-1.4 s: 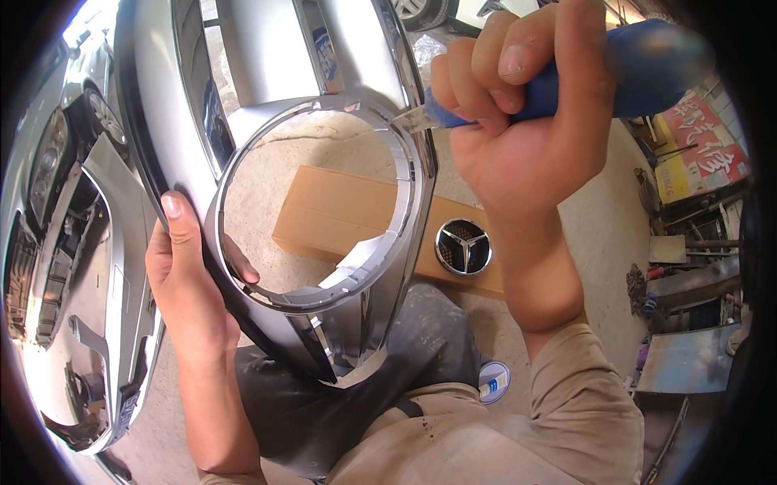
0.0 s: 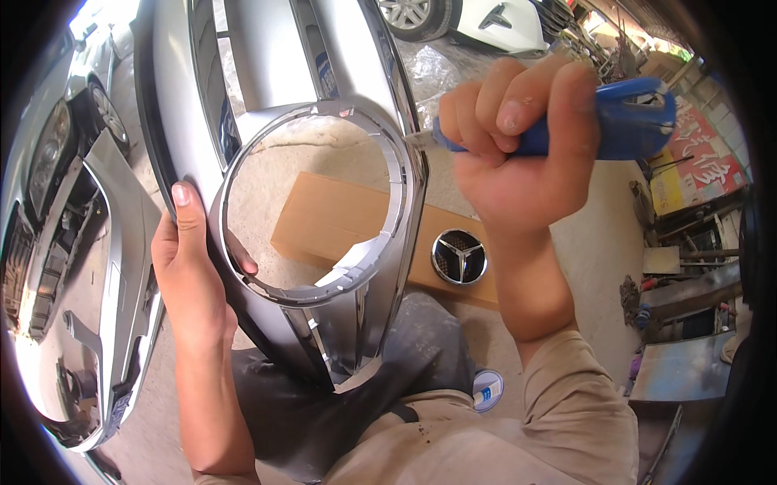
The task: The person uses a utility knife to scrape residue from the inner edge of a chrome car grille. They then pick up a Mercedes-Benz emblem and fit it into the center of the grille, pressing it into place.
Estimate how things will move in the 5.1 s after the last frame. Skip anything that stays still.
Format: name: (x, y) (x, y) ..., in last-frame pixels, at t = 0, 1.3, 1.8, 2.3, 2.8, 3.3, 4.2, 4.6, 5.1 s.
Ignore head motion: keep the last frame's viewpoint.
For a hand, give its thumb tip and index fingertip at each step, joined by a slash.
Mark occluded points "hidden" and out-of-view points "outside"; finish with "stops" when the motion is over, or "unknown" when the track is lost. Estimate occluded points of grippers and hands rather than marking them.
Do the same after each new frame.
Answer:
silver chrome car grille: (310, 102) (322, 105) (318, 111) (321, 112) (322, 113) (320, 112) (322, 115) (333, 118) (335, 123)
blue utility knife: (552, 127) (563, 111) (574, 147) (602, 153) (530, 180) (528, 166) (510, 220) (530, 199) (509, 204)
left hand: (183, 180)/(215, 212) (193, 179)/(226, 215) (191, 180)/(232, 216) (194, 179)/(231, 209) (198, 174)/(237, 205) (199, 174)/(237, 204) (200, 176)/(237, 207) (205, 178)/(245, 206) (206, 180)/(243, 219)
right hand: (584, 81)/(522, 123) (554, 72)/(486, 113) (668, 156)/(567, 133) (645, 181)/(608, 144) (518, 200)/(527, 190) (507, 185)/(507, 173) (488, 217)/(486, 213) (525, 220)/(548, 203) (551, 288)/(521, 265)

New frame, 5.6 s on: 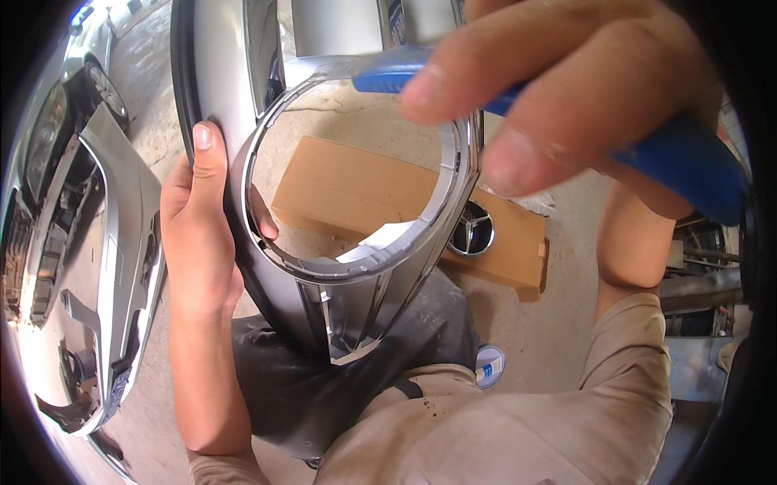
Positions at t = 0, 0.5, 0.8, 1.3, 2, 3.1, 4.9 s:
silver chrome car grille: (334, 63) (321, 62) (327, 55) (315, 53) (314, 51) (320, 50) (322, 59)
blue utility knife: (534, 109) (529, 115) (510, 95) (534, 68) (537, 63) (511, 80) (559, 219)
left hand: (202, 121)/(241, 165) (204, 115)/(240, 161) (204, 117)/(243, 163) (195, 121)/(239, 159) (193, 119)/(236, 158) (196, 112)/(235, 148) (194, 121)/(236, 152)
right hand: (544, 189)/(499, 162) (560, 160)/(518, 140) (523, 160)/(485, 145) (510, 147)/(477, 137) (502, 124)/(476, 118) (473, 101)/(460, 75) (493, 168)/(514, 133)

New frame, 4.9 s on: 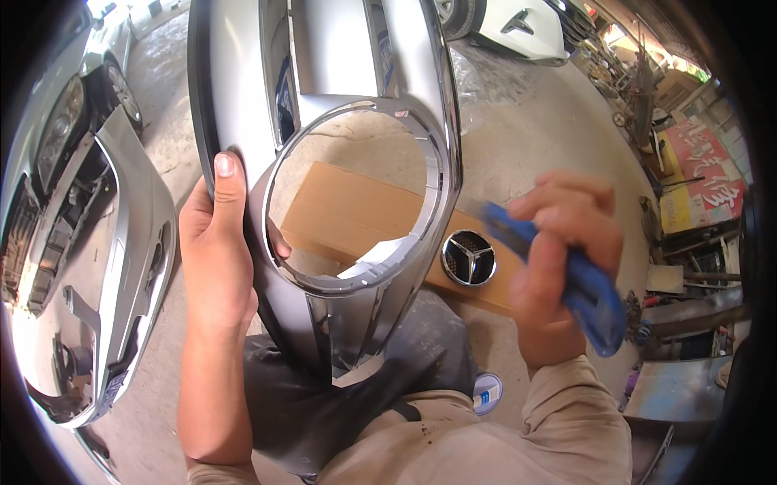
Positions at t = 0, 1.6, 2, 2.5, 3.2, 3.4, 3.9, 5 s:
silver chrome car grille: (346, 99) (332, 110) (327, 145) (324, 124) (331, 85) (329, 81) (331, 72) (297, 80)
blue utility knife: (552, 261) (380, 124) (379, 113) (393, 110) (611, 122) (612, 81) (606, 45) (323, 134)
left hand: (223, 148)/(261, 181) (255, 150)/(286, 176) (270, 146)/(301, 173) (257, 140)/(290, 160) (212, 150)/(252, 176) (203, 150)/(244, 178) (199, 142)/(233, 184) (214, 137)/(254, 164)
right hand: (497, 214)/(517, 185) (386, 128)/(397, 93) (396, 118)/(402, 72) (405, 118)/(406, 78) (674, 125)/(629, 63) (690, 122)/(662, 33) unknown

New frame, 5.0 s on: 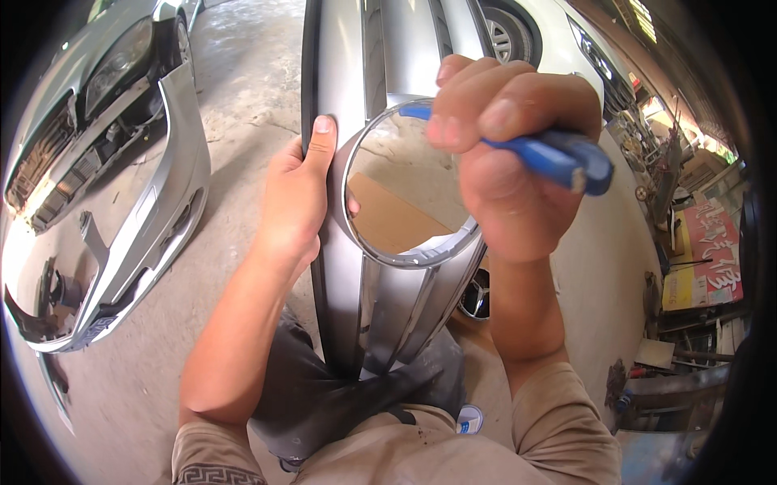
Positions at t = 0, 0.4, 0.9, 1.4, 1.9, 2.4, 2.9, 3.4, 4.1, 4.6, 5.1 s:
silver chrome car grille: (407, 97) (410, 98) (417, 97) (407, 97) (384, 96) (374, 98) (352, 113) (426, 107) (426, 106) (432, 104) (430, 101)
blue utility knife: (510, 143) (531, 175) (543, 205) (532, 150) (475, 123) (418, 124) (514, 151) (396, 163) (378, 168) (358, 192) (535, 185)
left hand: (326, 117)/(348, 152) (325, 116)/(345, 153) (318, 113)/(331, 158) (325, 119)/(342, 157) (323, 114)/(338, 150) (322, 117)/(336, 154) (319, 116)/(332, 154) (330, 119)/(347, 153) (328, 118)/(348, 148) (319, 126)/(337, 147) (314, 119)/(329, 160)
right hand: (517, 177)/(519, 106) (575, 230)/(573, 174) (579, 241)/(589, 219) (518, 176)/(530, 164) (481, 168)/(497, 154) (458, 147)/(473, 130) (451, 137)/(462, 115) (407, 165)/(407, 134) (378, 176)/(398, 158) (361, 184)/(370, 171) (520, 190)/(536, 171)

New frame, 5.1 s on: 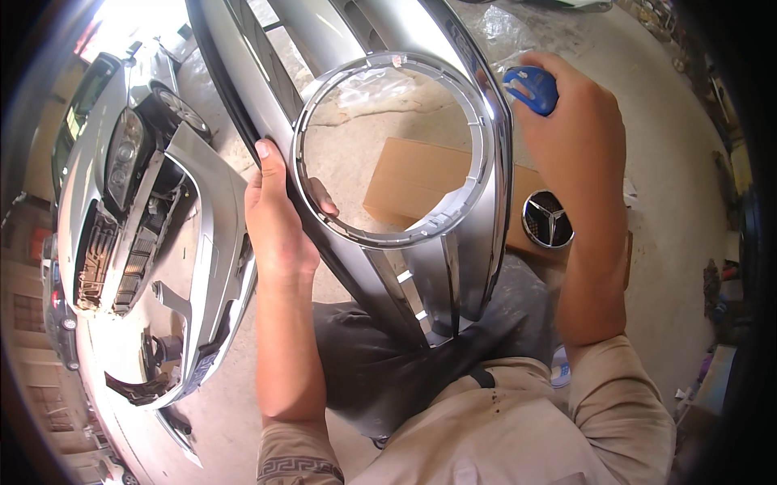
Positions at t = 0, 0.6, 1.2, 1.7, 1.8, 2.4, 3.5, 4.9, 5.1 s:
silver chrome car grille: (364, 57) (386, 62) (371, 56) (344, 39) (327, 34) (321, 38) (350, 64) (252, 113) (266, 104)
blue utility knife: (532, 90) (328, 186) (573, 50) (604, 246) (577, 264) (362, 217) (367, 194) (545, 193) (529, 198)
left hand: (262, 140)/(299, 165) (281, 139)/(315, 151) (266, 141)/(305, 167) (239, 152)/(287, 170) (228, 157)/(279, 168) (215, 167)/(273, 162) (280, 133)/(326, 128) (230, 149)/(252, 158) (244, 140)/(260, 163)
right hand: (516, 103)/(524, 73) (339, 175)/(353, 161) (565, 57)/(589, 38) (732, 216)/(683, 191) (715, 230)/(644, 200) (368, 216)/(363, 195) (368, 196)/(356, 175) (549, 202)/(540, 197) (534, 197)/(528, 206)

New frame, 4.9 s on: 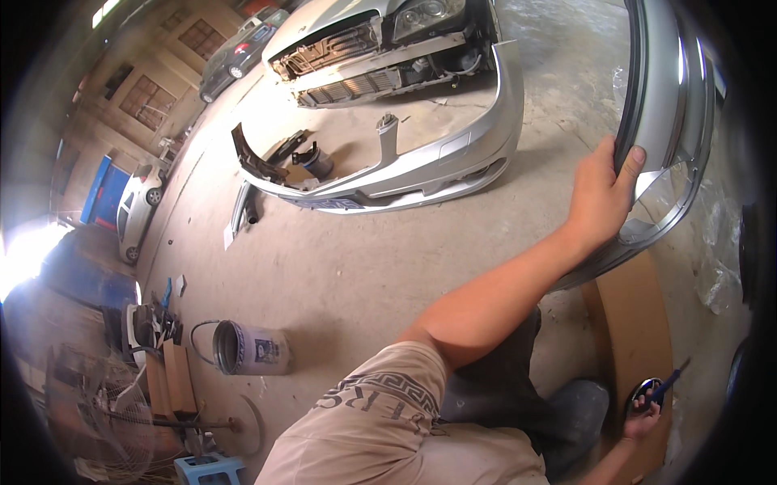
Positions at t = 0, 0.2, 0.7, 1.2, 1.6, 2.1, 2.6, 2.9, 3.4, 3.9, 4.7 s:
silver chrome car grille: (668, 152) (674, 156) (666, 178) (652, 202) (635, 229) (625, 253) (599, 230) (634, 195) hidden (732, 179) (711, 164)
blue utility knife: (662, 388) (654, 378) (643, 365) (640, 357) (640, 360) (638, 368) (638, 368) (638, 368) (638, 368) (638, 368) hidden
round Mercedes-Benz star emblem: (643, 398) (643, 398) (643, 398) (643, 398) (643, 398) (651, 405) (643, 400) (658, 401) hidden hidden (727, 319)
left hand: (642, 149)/(631, 164) (646, 154)/(627, 170) (647, 166)/(620, 178) (646, 184)/(618, 188) (644, 201)/(619, 198) (612, 229)/(587, 221) (563, 196)/(546, 200) (584, 156)/(566, 152) (679, 91)/(668, 134) (658, 138)/(655, 178) (651, 142)/(650, 185)
right hand: (656, 396)/(656, 386) (655, 381)/(646, 381) (636, 367)/(635, 366) (631, 370)/(646, 360) (634, 365)/(651, 352) (647, 380)/(664, 369) (632, 401)/(650, 396) (650, 405)/(664, 404) unknown

